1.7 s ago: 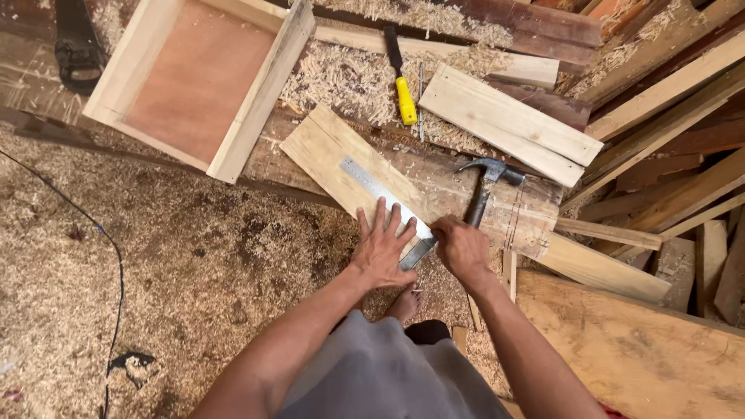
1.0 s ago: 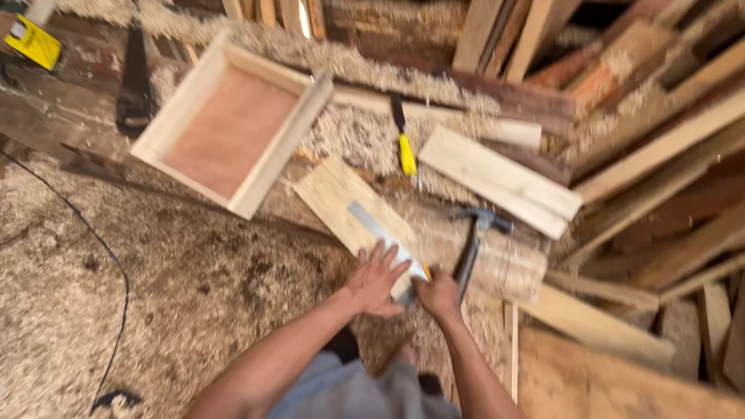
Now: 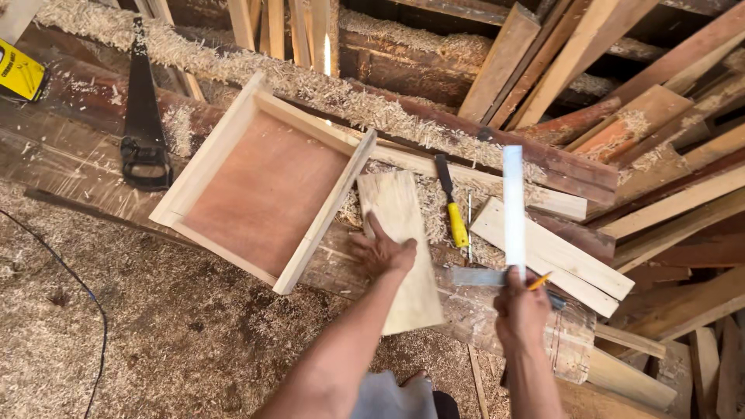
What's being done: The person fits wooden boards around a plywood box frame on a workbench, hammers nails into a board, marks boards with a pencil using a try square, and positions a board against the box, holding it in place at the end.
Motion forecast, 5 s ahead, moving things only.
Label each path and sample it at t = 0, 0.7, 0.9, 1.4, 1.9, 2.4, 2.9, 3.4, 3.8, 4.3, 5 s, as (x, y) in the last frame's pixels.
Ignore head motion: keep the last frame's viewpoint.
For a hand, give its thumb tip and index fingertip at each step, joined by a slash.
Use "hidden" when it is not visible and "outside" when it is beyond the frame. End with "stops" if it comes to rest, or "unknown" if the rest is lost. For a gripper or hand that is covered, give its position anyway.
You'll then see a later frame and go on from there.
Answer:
narrow split wooden board: (552, 256) (552, 256) (552, 256) (555, 262) (530, 203) (487, 196) (479, 199) (540, 170) (532, 219) (528, 237) (530, 237)
metal try square: (513, 221) (417, 232) (404, 222) (376, 226) (388, 221) (373, 238) (381, 237) (383, 233) (380, 244) (405, 269) (397, 269)
orange pencil: (539, 283) (450, 280) (508, 260) (549, 238) (571, 227) (504, 230) (505, 229) (566, 202) (548, 244) (547, 269) (522, 284)
left hand: (418, 243)/(366, 212) (418, 228)/(428, 228) (410, 211)/(420, 210) (387, 216)/(387, 221) (393, 216)/(396, 219) (384, 240)/(380, 223) (392, 238)/(387, 222) (398, 225)/(394, 224) (402, 235)/(395, 220) (428, 269)/(430, 247) (440, 267)/(439, 247)
right hand: (513, 270)/(512, 271) (416, 300)/(440, 288) (496, 246)/(487, 251) (540, 222)/(539, 239) (545, 227)/(570, 211) (479, 231)/(487, 214) (480, 230)/(480, 212) (562, 206)/(568, 190) (549, 241)/(540, 220) (541, 264)/(542, 250) (505, 280)/(505, 270)

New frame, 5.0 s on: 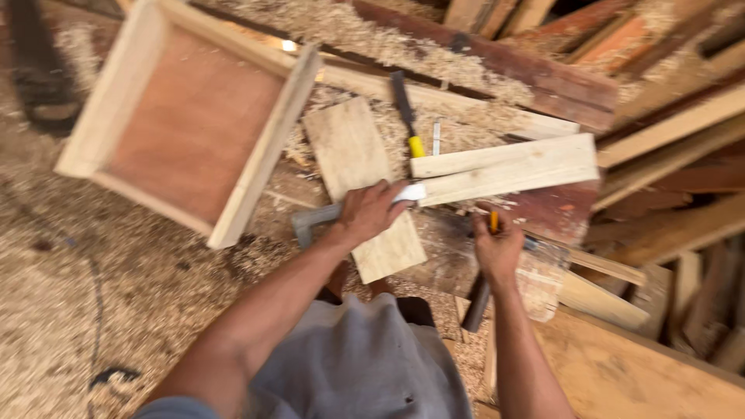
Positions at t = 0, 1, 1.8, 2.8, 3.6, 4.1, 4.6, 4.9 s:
wide pale wooden board: (363, 184) (363, 184) (363, 184) (345, 189) (349, 236) (355, 237) (353, 236) (350, 233)
metal try square: (359, 208) (358, 203) (356, 201) (260, 226) (255, 220) (247, 231) stops
orange pencil: (494, 220) (490, 220) (475, 212) hidden (370, 231) (366, 228) (356, 229) (355, 225)
left hand: (405, 204)/(405, 182) (412, 203)/(402, 188) (413, 204)/(401, 190) (301, 187)/(287, 175) (300, 194)/(291, 180) (286, 202)/(283, 191) (280, 202)/(273, 200) (281, 199)/(274, 193)
right hand: (476, 215)/(476, 205) (470, 219)/(469, 210) (454, 214)/(453, 205) (336, 199)/(383, 153) (357, 268)/(372, 205) (356, 265)/(366, 205) (352, 268)/(356, 206) (347, 259)/(357, 204)

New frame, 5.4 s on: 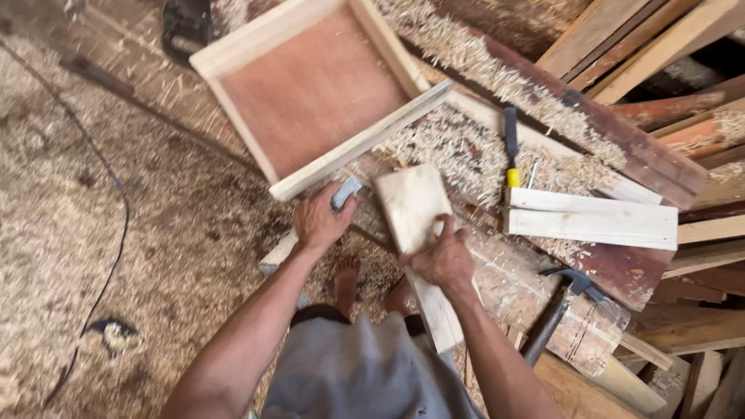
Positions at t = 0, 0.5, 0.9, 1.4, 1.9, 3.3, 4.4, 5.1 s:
wide pale wooden board: (428, 250) (442, 223) (426, 201) (429, 180) stops
metal try square: (312, 226) (303, 233) (280, 260) (306, 255) (317, 257) (383, 229) (430, 217) (428, 216)
orange pencil: (429, 233) (428, 226) (400, 206) (405, 200) (410, 193) (524, 222) (554, 237) (562, 251)
left hand: (355, 193)/(344, 188) (339, 196)/(333, 196) (311, 221)/(302, 223) (356, 230)/(346, 222) (364, 236)/(351, 228) (433, 219)/(422, 204) (480, 231)/(472, 219) (481, 230)/(468, 217)
right hand: (399, 260)/(447, 213) (438, 257)/(411, 202) (438, 231)/(391, 192) (434, 208)/(398, 175) (410, 201)/(402, 187) (537, 206)/(515, 209) (579, 232)/(551, 232) (576, 250)/(565, 247)

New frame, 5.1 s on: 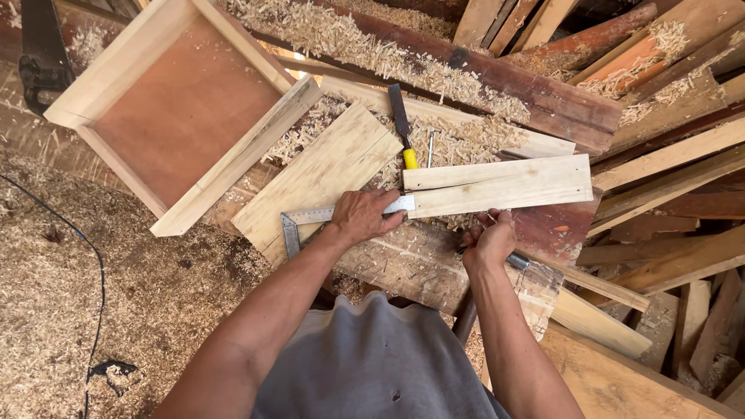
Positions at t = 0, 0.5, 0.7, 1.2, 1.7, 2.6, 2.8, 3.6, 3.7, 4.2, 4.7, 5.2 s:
narrow split wooden board: (498, 185) (498, 185) (524, 159) (466, 240) (455, 252) (456, 254) (455, 255) (454, 246) (455, 245) (454, 245) (460, 240) (460, 240)
metal try square: (347, 211) (350, 210) (333, 203) (307, 207) (303, 214) (304, 212) (302, 213) (302, 213) (301, 213) (301, 214) (289, 201) (280, 195)
left hand: (402, 214)/(390, 202) (407, 212)/(398, 202) (384, 183)/(375, 171) (357, 204)/(356, 194) (352, 226)/(352, 214) (359, 228)/(357, 213) (356, 229)/(346, 218) (356, 225)/(349, 215) (361, 226)/(359, 205) (356, 227)/(352, 214) (337, 179)/(326, 175) (326, 159)/(315, 154)
right hand: (504, 214)/(492, 212) (475, 194)/(467, 203) (507, 197)/(507, 212) (491, 219)/(508, 221) (469, 229)/(487, 225) (470, 230)/(490, 222) (468, 231)/(486, 223) (466, 221)/(482, 214) (464, 221)/(480, 218) (466, 218)/(479, 216) (454, 194)/(460, 192) (361, 178)/(366, 189)

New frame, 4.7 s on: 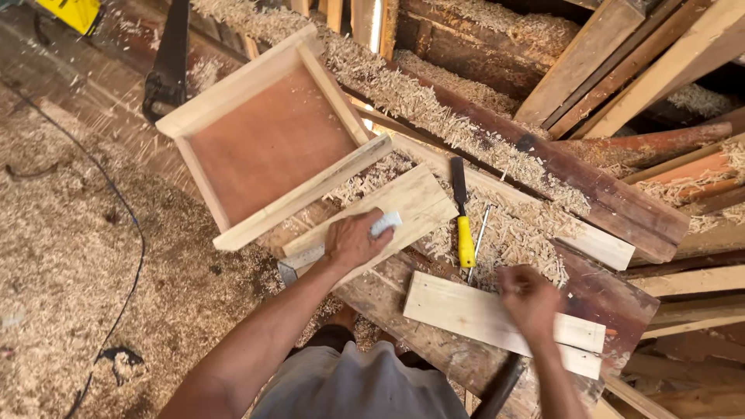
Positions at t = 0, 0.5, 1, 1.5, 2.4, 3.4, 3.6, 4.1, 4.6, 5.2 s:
wide pale wooden board: (372, 228) (374, 233) (411, 192) (435, 271) (501, 321) (501, 321) (501, 321) (508, 316) (489, 313) (357, 273)
metal try square: (339, 242) (330, 233) (319, 196) (300, 249) (343, 288) (346, 285) (340, 288) (369, 203) (370, 211) (370, 211)
orange pencil: hidden hidden hidden hidden hidden (468, 297) (512, 314) (502, 340) (493, 365) hidden
left hand: (389, 232)/(378, 224) (383, 211)/(373, 203) (346, 190)/(344, 191) (347, 233)/(342, 230) (401, 303)/(392, 287) (407, 293)/(403, 276) (395, 282)/(400, 264) (417, 207)/(434, 185) (471, 287)/(469, 265) (330, 252)/(344, 265)
right hand: (500, 270)/(505, 270) (411, 235)/(412, 246) (458, 175)/(459, 172) (417, 233)/(413, 206) (477, 259)/(475, 244) (446, 291)/(440, 288) (506, 310)/(501, 302) (486, 347)/(477, 339) (466, 342)/(472, 334) (457, 333)/(464, 294)

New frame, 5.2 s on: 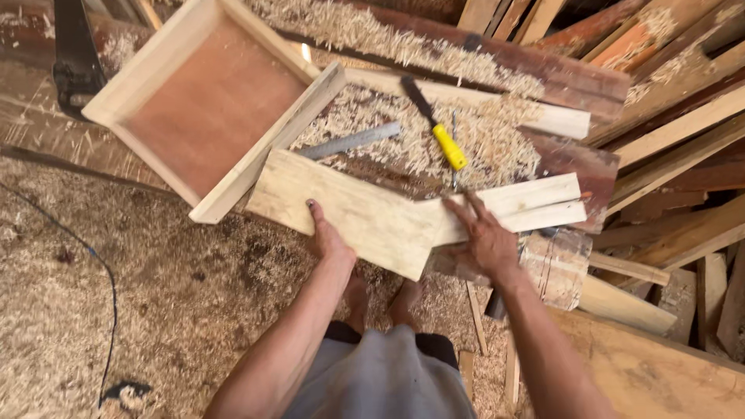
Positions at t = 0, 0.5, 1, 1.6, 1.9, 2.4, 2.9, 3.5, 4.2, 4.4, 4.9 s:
wide pale wooden board: (343, 213) (352, 217) (337, 224) (338, 221) (369, 218) (374, 220) (366, 231) (366, 231) (366, 231) (365, 229) (399, 205)
narrow split wooden board: (501, 211) (525, 208) (520, 210) (525, 207) (561, 139) (557, 152) stops
orange pencil: hidden hidden hidden hidden hidden hidden (472, 276) (463, 269) (470, 259) (469, 248) (498, 295)
left hand: (312, 199)/(328, 214) (309, 220)/(338, 229) (295, 225)/(310, 234) (301, 230)/(313, 241) (351, 234)/(369, 254) (415, 271)/(436, 196) (399, 290)/(431, 228) (392, 287)/(428, 228) (394, 289)/(429, 227) (393, 285)/(429, 226) (418, 157)/(370, 145)
right hand: (452, 239)/(450, 201) (504, 237)/(550, 197) (510, 242)/(471, 197) (493, 231)/(472, 186) (529, 176)/(496, 145) (564, 166)/(549, 155) (459, 269)/(457, 261) (448, 266)/(448, 265) (454, 250)/(452, 252) (454, 248)/(452, 247) (487, 286)/(488, 284)

